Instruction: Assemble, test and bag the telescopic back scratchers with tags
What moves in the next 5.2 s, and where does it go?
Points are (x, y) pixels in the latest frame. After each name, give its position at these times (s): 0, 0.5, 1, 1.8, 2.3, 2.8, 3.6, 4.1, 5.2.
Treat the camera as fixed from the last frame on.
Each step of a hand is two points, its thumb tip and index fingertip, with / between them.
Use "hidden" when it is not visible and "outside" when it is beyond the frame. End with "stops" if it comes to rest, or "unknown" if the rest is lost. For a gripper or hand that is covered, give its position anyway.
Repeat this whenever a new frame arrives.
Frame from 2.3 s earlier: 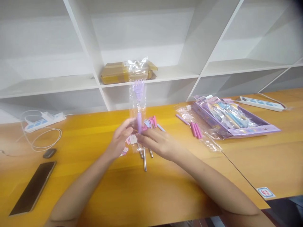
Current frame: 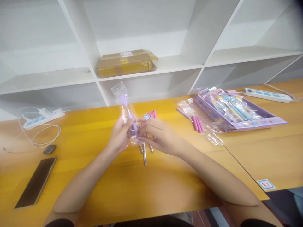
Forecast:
purple back scratcher in clear bag: (129, 113) (129, 111) (128, 109) (128, 108) (128, 108) (126, 108) (137, 104) (138, 107) (139, 103)
left hand: (134, 117)/(133, 118) (134, 119)/(137, 123) (140, 134)/(145, 126) (148, 135)/(147, 127) (148, 136)/(146, 126) (148, 134)/(147, 124) (141, 131)/(142, 133) (143, 131)/(145, 130) (142, 131)/(146, 131)
right hand: (140, 138)/(140, 138) (143, 131)/(145, 132) (143, 131)/(145, 132) (144, 130)/(147, 132) (144, 130)/(149, 132) (142, 132)/(149, 127) (145, 126)/(148, 131) (145, 124)/(148, 130) (142, 133)/(153, 133)

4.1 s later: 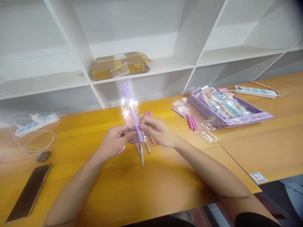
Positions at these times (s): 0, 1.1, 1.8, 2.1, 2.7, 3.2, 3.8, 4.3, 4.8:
purple back scratcher in clear bag: (132, 109) (132, 106) (132, 107) (131, 112) (133, 112) (133, 116) (140, 108) (142, 109) (139, 112)
left hand: (138, 133)/(140, 132) (136, 133)/(141, 133) (138, 136)/(135, 139) (138, 135)/(137, 143) (137, 138)/(134, 150) (136, 141)/(130, 156) (142, 145)/(138, 157) (144, 149)/(139, 153) (136, 133)/(136, 136)
right hand: (139, 126)/(143, 132) (137, 135)/(148, 134) (140, 133)/(147, 140) (138, 133)/(143, 143) (141, 137)/(147, 148) (145, 139)/(150, 148) (145, 137)/(142, 149) (144, 136)/(145, 146) (143, 134)/(146, 142)

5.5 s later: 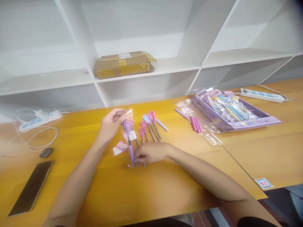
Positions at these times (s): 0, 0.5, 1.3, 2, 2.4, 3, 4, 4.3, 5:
purple back scratcher in clear bag: (130, 142) (126, 148) (124, 151) (126, 151) (127, 154) (130, 155) (132, 160) (133, 160) (131, 164)
purple paper tag: (131, 135) (129, 137) (131, 136) (135, 130) (137, 126) (145, 124) (136, 133) (131, 136) (125, 140)
left hand: (126, 116)/(126, 112) (125, 124)/(128, 120) (118, 123)/(127, 127) (119, 125)/(130, 131) (123, 126)/(132, 125) (133, 124)/(130, 115) (136, 128)/(135, 120) (136, 131)/(134, 121) (139, 130)/(137, 121)
right hand: (137, 163)/(136, 169) (138, 137)/(137, 139) (135, 137)/(131, 131) (135, 136)/(136, 136) (141, 125)/(139, 124) (150, 126)/(153, 118) (147, 134)/(143, 130) (147, 137)/(139, 133) (144, 139)/(137, 138)

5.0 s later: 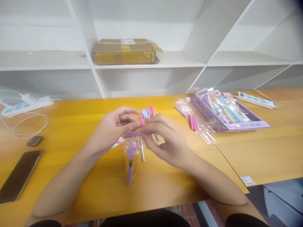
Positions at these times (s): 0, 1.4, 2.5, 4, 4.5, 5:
purple back scratcher in clear bag: (131, 160) (138, 152) (141, 152) (143, 141) stops
purple paper tag: (133, 134) (135, 129) (140, 130) (142, 118) (145, 118) (145, 117)
left hand: (141, 124)/(139, 114) (137, 119)/(136, 115) (138, 117)/(140, 115) (147, 126)/(147, 126) (146, 122)/(146, 123) (143, 121)/(137, 127)
right hand: (146, 133)/(139, 132) (150, 131)/(138, 127) (145, 124)/(146, 107) (149, 121)/(146, 120) (144, 122)/(149, 108) (144, 122)/(147, 109)

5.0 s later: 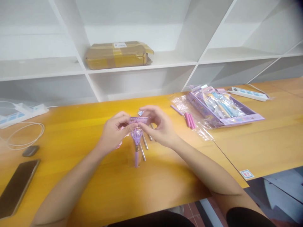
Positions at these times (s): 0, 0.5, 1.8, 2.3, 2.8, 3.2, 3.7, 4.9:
purple back scratcher in clear bag: (137, 145) (139, 145) (137, 142) (135, 138) (180, 110) (210, 99) (218, 101) (218, 101)
purple paper tag: (139, 120) (138, 120) (136, 119) (130, 115) (158, 98) (199, 91) hidden hidden
left hand: (138, 123)/(132, 130) (135, 124)/(132, 130) (130, 119)/(128, 130) (125, 114)/(123, 126) (145, 139)/(147, 137) (155, 164)/(158, 166) (153, 162)/(155, 167) (153, 162)/(155, 166)
right hand: (138, 124)/(140, 111) (139, 124)/(138, 109) (148, 120)/(146, 110) (135, 155)/(137, 148) (188, 126)/(186, 123) (209, 106)/(206, 104) (169, 126)/(166, 128) (153, 129)/(155, 129)

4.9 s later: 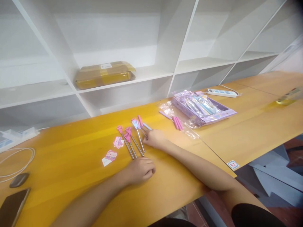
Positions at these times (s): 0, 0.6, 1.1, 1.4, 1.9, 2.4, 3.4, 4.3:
purple-headed metal back scratcher: (143, 130) (146, 129) (157, 120) (163, 116) (159, 118) (155, 118) (133, 160) (151, 141)
purple handle grip: (164, 115) (164, 115) (164, 115) (162, 115) (159, 116) (157, 116) (127, 163) (132, 163)
left hand: (149, 170)/(152, 174) (150, 170)/(153, 174) (150, 169)/(153, 174) (150, 170)/(153, 174) (150, 169)/(153, 173) (149, 168)/(152, 172) (131, 162)/(131, 169) (131, 164)/(137, 161)

